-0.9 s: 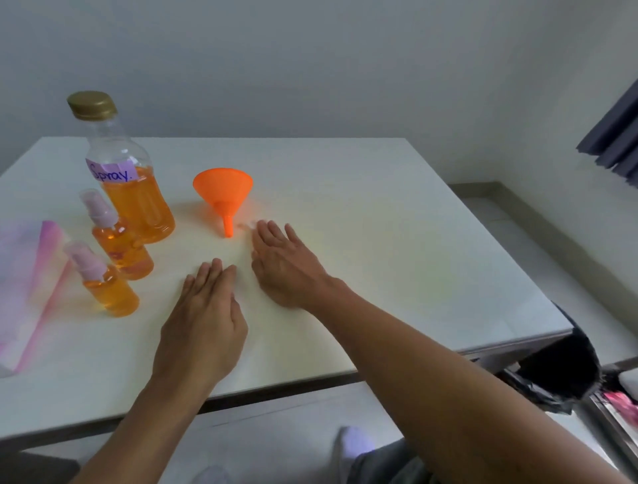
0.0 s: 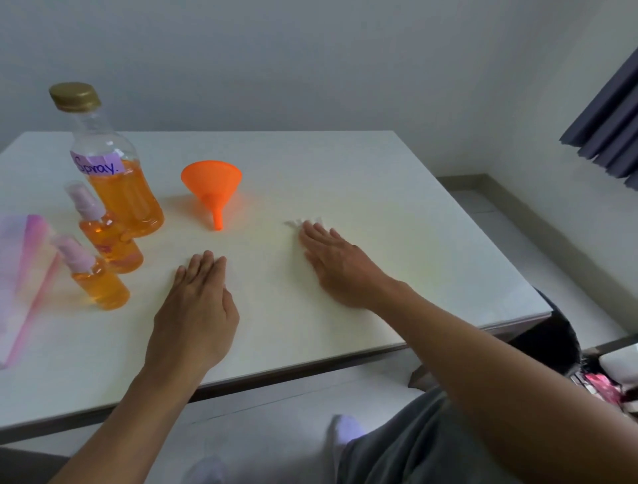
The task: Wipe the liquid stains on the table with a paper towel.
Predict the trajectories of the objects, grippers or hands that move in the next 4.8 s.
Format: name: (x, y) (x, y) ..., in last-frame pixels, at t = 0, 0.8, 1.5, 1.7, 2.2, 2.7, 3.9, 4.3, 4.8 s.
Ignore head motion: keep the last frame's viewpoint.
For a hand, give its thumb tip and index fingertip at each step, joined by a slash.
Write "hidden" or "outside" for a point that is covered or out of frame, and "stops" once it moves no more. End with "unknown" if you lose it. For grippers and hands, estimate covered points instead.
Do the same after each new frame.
white paper towel: (306, 226) (285, 250) (385, 237) (365, 228) (362, 203) (363, 193) (329, 241) (355, 202) (377, 233)
left hand: (223, 280)/(218, 248) (223, 278)/(218, 247) (224, 279)/(217, 247) (223, 278)/(218, 245) (224, 278)/(218, 246) (225, 277)/(218, 244) (221, 280)/(220, 251) (223, 278)/(218, 249) (232, 282)/(231, 254)
right hand: (322, 253)/(308, 228) (340, 276)/(307, 236) (357, 254)/(377, 252) (332, 263)/(357, 239) (354, 232)/(349, 210) (372, 223)/(362, 199) (361, 273)/(335, 243) (352, 230)/(350, 214) (402, 280)/(376, 236)

